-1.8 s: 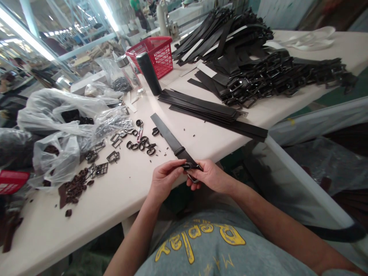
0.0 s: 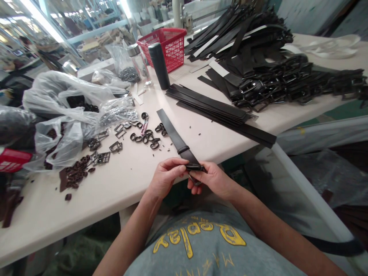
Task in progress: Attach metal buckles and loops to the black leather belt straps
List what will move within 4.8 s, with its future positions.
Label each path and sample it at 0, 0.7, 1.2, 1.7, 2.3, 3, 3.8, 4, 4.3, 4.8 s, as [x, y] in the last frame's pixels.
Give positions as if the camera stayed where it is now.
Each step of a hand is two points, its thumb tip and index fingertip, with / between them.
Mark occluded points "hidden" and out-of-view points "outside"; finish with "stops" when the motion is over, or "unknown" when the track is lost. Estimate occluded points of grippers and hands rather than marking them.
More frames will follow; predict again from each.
black leather strap with buckle: [177, 142] [177, 141] [187, 138] [184, 139] [187, 138] [187, 137] [178, 143] [163, 141] [164, 141] [185, 129]
left hand: [186, 168]/[186, 163] [187, 169]/[186, 163] [188, 165]/[190, 163] [189, 169]/[190, 163] [195, 170]/[197, 167] [191, 162]/[188, 161] [187, 152]/[196, 152] [194, 159]/[196, 154] [190, 163]/[196, 158] unknown
right hand: [189, 171]/[186, 174] [189, 170]/[189, 175] [192, 170]/[192, 172] [190, 168]/[191, 171] [192, 176]/[189, 172] [196, 164]/[192, 170] [195, 164]/[195, 173] [192, 163]/[192, 170] [196, 169]/[187, 175] [212, 150]/[208, 157]

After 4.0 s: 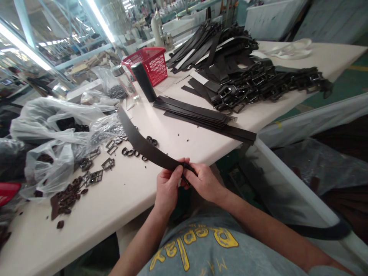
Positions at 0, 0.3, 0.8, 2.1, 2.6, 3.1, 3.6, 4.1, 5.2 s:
black leather strap with buckle: [151, 153] [151, 152] [169, 138] [215, 81] [218, 72] hidden hidden hidden hidden
black leather strap: hidden hidden hidden hidden hidden hidden hidden [185, 108] [182, 179]
right hand: [181, 169]/[182, 177] [183, 175]/[179, 182] [194, 155]/[194, 162] [228, 80]/[228, 80] [220, 86]/[222, 79] [243, 73]/[240, 77] [207, 104]/[205, 101] [199, 107]/[197, 101] [224, 177]/[220, 171]

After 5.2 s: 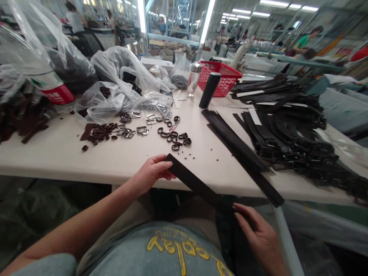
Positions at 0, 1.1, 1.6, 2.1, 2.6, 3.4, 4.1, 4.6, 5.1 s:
black leather strap: [201, 188] [183, 189] [197, 199] [214, 183] [206, 173] [202, 191] [200, 195] hidden hidden
black belt loop: [175, 147] [175, 147] [175, 147] [176, 146] [196, 161] [195, 186] hidden hidden hidden
left hand: [176, 165]/[176, 166] [183, 190]/[186, 181] [197, 200]/[196, 204] [175, 148]/[175, 151] [195, 164]/[188, 169] [200, 180]/[201, 180] [200, 197]/[216, 189] [154, 141]/[160, 140] [143, 134]/[146, 136]
right hand: [236, 214]/[233, 206] [187, 191]/[188, 194] [195, 191]/[195, 195] [213, 185]/[213, 184] [206, 173]/[205, 174] [201, 192]/[200, 194] unknown

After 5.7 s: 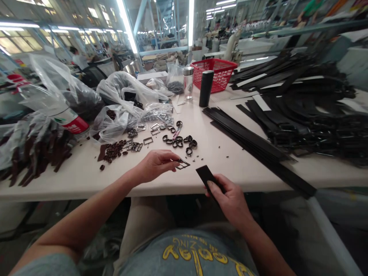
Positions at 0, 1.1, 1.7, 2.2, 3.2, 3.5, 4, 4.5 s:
black leather strap: [209, 180] [205, 188] [207, 187] [205, 187] [209, 194] [206, 201] [204, 189] [198, 186]
metal buckle: [182, 164] [199, 175] [199, 180] [199, 180] [204, 185] [200, 178] [204, 179] [197, 173]
left hand: [179, 164]/[181, 164] [194, 175]/[196, 171] [197, 178]/[198, 175] [195, 172]/[198, 172] [202, 185]/[198, 181] [198, 177]/[193, 174] [202, 184]/[198, 181] [194, 174]/[191, 169]
right hand: [209, 183]/[206, 184] [205, 189]/[198, 188] [207, 187]/[201, 187] [206, 190]/[200, 190] [201, 193]/[198, 195] [195, 185]/[192, 186] [197, 185]/[196, 191] [200, 194]/[198, 201]

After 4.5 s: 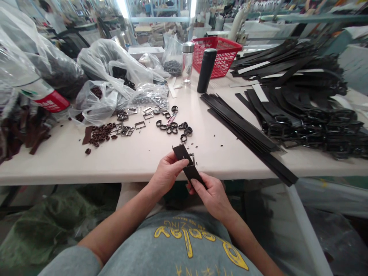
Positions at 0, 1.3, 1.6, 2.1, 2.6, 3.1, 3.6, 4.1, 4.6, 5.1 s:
black leather strap: [191, 172] [199, 191] [199, 189] [195, 180] [201, 208] [203, 140] [211, 135] [217, 134] [210, 135] [215, 135]
metal buckle: [191, 159] [199, 164] [201, 169] [193, 167] [197, 166] [201, 165] [210, 165] [213, 163] [211, 163] [216, 162]
black belt loop: hidden hidden hidden hidden hidden [203, 141] [211, 134] [217, 130] [210, 135] [215, 132]
left hand: [188, 160]/[185, 155] [192, 171]/[204, 169] [195, 168]/[201, 162] [191, 167]/[194, 161] [197, 205]/[201, 209] [203, 167]/[205, 169] [213, 168]/[213, 173] [212, 161]/[206, 154] [221, 155]/[215, 146] [207, 149]/[206, 141]
right hand: [193, 180]/[190, 186] [197, 176]/[193, 175] [197, 176]/[195, 175] unknown

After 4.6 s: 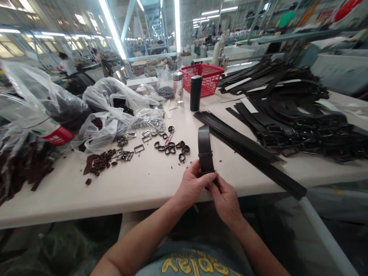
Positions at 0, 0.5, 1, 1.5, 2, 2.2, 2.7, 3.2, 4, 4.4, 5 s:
black belt loop: [205, 153] [209, 150] [206, 149] [206, 149] [202, 152] [201, 151] [202, 152] [203, 152] [209, 153] [207, 152] [199, 158]
black belt loop: [182, 158] [182, 158] [183, 156] [202, 166] [201, 168] [202, 167] [203, 165] [208, 170] [209, 171] [210, 168] [205, 172]
left hand: [217, 175]/[212, 164] [204, 168]/[203, 159] [185, 158]/[184, 161] [201, 167]/[199, 169] [202, 166]/[200, 167] [203, 168]/[201, 163] [206, 166]/[202, 163] [208, 174]/[207, 170] [210, 172]/[206, 178] [210, 169]/[205, 176] [194, 150]/[202, 153]
right hand: [207, 179]/[203, 175] [212, 173]/[207, 177] [210, 170]/[207, 176] [210, 169]/[204, 173] [205, 172]/[201, 175] [204, 173]/[200, 175] [202, 175]/[201, 180] [205, 175]/[201, 177] [209, 175]/[205, 177] [209, 170]/[205, 176] [208, 178]/[206, 184]

